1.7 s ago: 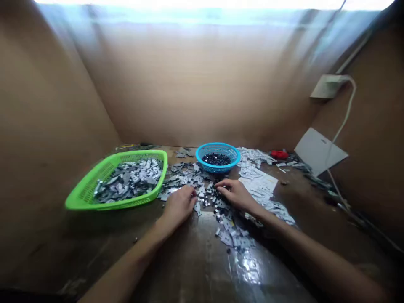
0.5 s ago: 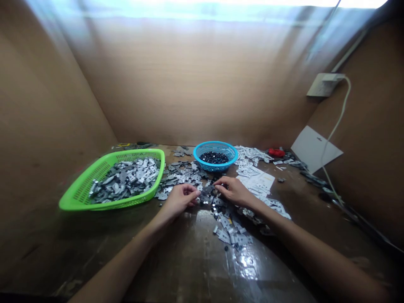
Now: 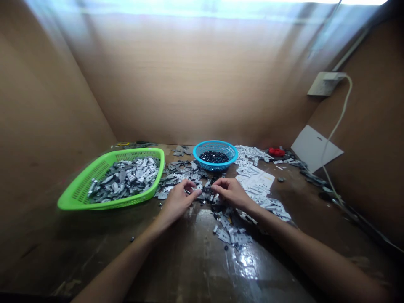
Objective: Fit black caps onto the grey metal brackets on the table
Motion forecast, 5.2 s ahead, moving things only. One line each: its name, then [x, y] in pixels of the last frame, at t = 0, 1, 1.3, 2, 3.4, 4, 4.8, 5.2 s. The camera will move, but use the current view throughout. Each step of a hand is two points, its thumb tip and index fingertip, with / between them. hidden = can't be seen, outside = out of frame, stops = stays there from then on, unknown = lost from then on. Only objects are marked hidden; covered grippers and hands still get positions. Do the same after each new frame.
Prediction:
grey metal bracket: [206, 191] [209, 203] [207, 200] [206, 197] [208, 199] [205, 202] [209, 198] [208, 197]
left hand: [200, 191]/[197, 189] [206, 202]/[203, 207] [205, 199]/[202, 206] stops
right hand: [214, 187]/[212, 190] [220, 190]/[218, 189] [217, 192]/[214, 191] [220, 189]/[218, 187] [217, 190]/[215, 189] [209, 203]/[207, 202] [245, 177]/[244, 180] [246, 183]/[243, 183]

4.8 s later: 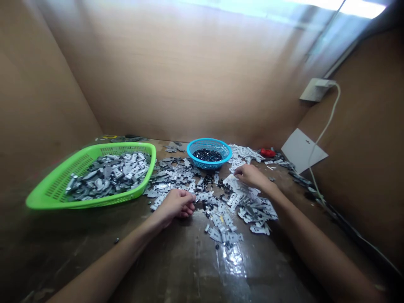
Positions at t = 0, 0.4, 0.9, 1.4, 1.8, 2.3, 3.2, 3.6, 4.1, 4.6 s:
grey metal cover plate: hidden [232, 178] [213, 176] [202, 195] [201, 196] [200, 194] [199, 196] stops
left hand: [198, 196]/[193, 205] [198, 196]/[193, 204] [197, 196]/[193, 204] [197, 197]/[193, 204] [197, 197]/[194, 204] [196, 194]/[192, 204] [200, 196]/[199, 200] stops
right hand: [237, 176]/[237, 179] [238, 183]/[235, 182] [221, 176]/[217, 176] [208, 190]/[206, 185] [207, 191]/[205, 188] [207, 189]/[208, 187] [205, 188]/[204, 196] [203, 193]/[205, 199] [204, 192]/[205, 200] [203, 198]/[206, 202]

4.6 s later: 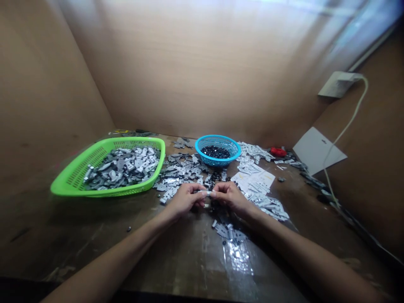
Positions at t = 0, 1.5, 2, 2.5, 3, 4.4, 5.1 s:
grey metal bracket: hidden [215, 218] [213, 208] [212, 205] [212, 204] [210, 194] [209, 192]
left hand: [209, 193]/[209, 195] [213, 217]/[207, 214] [210, 209]/[207, 208] [209, 206]/[206, 205] [209, 205]/[206, 206] [207, 196]/[205, 197] [206, 194]/[204, 195]
right hand: [211, 194]/[214, 198] [216, 190]/[214, 189] [218, 189]/[215, 187] [222, 196]/[218, 196] [223, 187]/[219, 188] [217, 194]/[215, 192] [216, 194]/[215, 191]

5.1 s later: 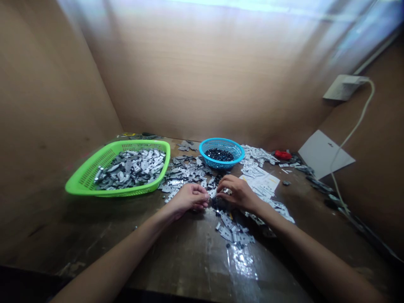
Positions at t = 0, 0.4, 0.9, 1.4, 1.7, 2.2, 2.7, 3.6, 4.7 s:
right hand: [220, 196]/[219, 193] [222, 185]/[224, 192] [223, 186]/[224, 192] [227, 183]/[224, 181] [223, 184]/[223, 182] [228, 185]/[226, 184] [226, 184]/[222, 184] [216, 197]/[212, 195] [266, 185]/[266, 184]

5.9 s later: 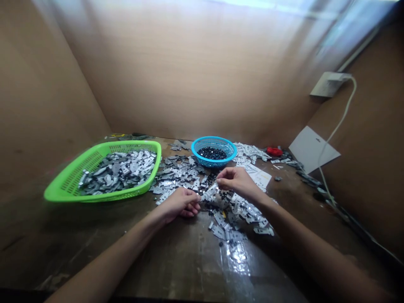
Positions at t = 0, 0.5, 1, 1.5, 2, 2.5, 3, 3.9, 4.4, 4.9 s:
grey metal bracket: [206, 197] [205, 197] [204, 197] [203, 196] [204, 194] [201, 195] [199, 187] hidden hidden hidden
grey metal cover plate: [213, 189] [208, 191] [206, 193] [205, 193] [204, 192] [200, 194] [199, 186] hidden hidden hidden
grey metal bracket: hidden hidden hidden hidden hidden hidden hidden [187, 179] [203, 186] [204, 186]
left hand: [203, 198]/[199, 203] [202, 197]/[200, 203] [202, 197]/[199, 203] [202, 197]/[198, 202] [201, 195]/[198, 200] [204, 194]/[203, 198] [197, 186]/[199, 190] [189, 180]/[190, 176] [200, 192]/[206, 183] [199, 187]/[196, 192]
right hand: [219, 181]/[218, 181] [214, 183]/[214, 183] [212, 185]/[213, 185] [213, 187]/[213, 186] [212, 187]/[213, 194] [208, 191]/[209, 193] [207, 189]/[205, 188] [224, 177]/[220, 175] [209, 187]/[207, 190] [218, 181]/[215, 182]

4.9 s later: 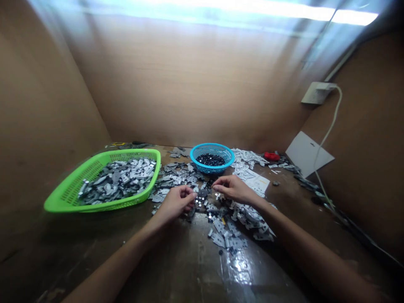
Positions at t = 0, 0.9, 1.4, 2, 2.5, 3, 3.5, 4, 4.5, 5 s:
grey metal bracket: [203, 193] [207, 203] [205, 203] [207, 204] [206, 204] [205, 204] [202, 207] [206, 205] stops
left hand: [198, 194]/[195, 199] [203, 204]/[200, 210] stops
right hand: [217, 187]/[214, 189] [219, 195]/[216, 192] [216, 205]/[213, 201] [228, 193]/[224, 193] [225, 190]/[221, 189] [214, 199]/[210, 196] [207, 212]/[202, 208] [233, 188]/[230, 188] [242, 177]/[241, 165] [246, 194]/[235, 187]

